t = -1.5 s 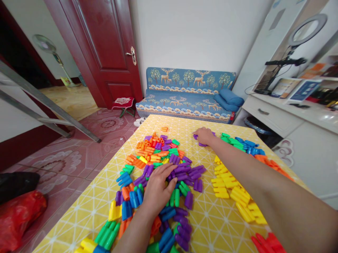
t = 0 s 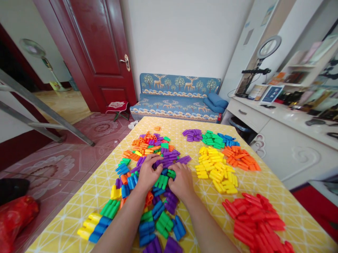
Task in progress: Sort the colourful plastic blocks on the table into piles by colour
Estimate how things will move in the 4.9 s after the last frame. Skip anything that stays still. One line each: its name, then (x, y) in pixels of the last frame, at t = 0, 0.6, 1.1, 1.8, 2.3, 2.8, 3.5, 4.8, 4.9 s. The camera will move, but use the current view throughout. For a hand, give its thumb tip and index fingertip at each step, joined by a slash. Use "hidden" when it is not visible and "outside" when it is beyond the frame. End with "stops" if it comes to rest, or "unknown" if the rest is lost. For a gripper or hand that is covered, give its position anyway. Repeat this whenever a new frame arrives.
small green plastic block: (172, 174) (172, 167) (170, 165) (198, 142) (211, 131) hidden hidden hidden hidden
green three-prong plastic block: (162, 182) (162, 182) (162, 182) (162, 182) (162, 182) (162, 182) (162, 182) (169, 182) (171, 180)
left hand: (161, 164)/(164, 159) (161, 164)/(164, 159) (162, 162)/(163, 159) (162, 162)/(163, 160) (162, 162)/(162, 159) (162, 162)/(163, 160) (155, 158)/(158, 157) (156, 170)/(163, 161) (155, 170)/(162, 161)
right hand: (172, 178)/(169, 170) (175, 168)/(173, 159) (173, 167)/(173, 165) unknown

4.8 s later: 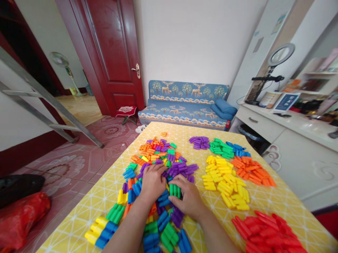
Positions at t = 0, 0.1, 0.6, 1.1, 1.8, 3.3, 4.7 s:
green three-prong plastic block: (175, 190) (177, 189) (178, 186) (180, 186) (178, 179) (192, 155) hidden
green plastic block: hidden hidden (165, 173) (167, 174) (170, 169) stops
left hand: (162, 177)/(169, 168) (161, 177)/(168, 168) (163, 180)/(167, 171) (162, 187)/(171, 167) (164, 176)/(169, 162) (167, 170)/(168, 166) (168, 172)/(170, 167)
right hand: (170, 197)/(168, 185) (173, 193)/(170, 182) (176, 188)/(173, 177) (177, 189)/(172, 175) (175, 183)/(173, 171) (195, 156)/(195, 152) unknown

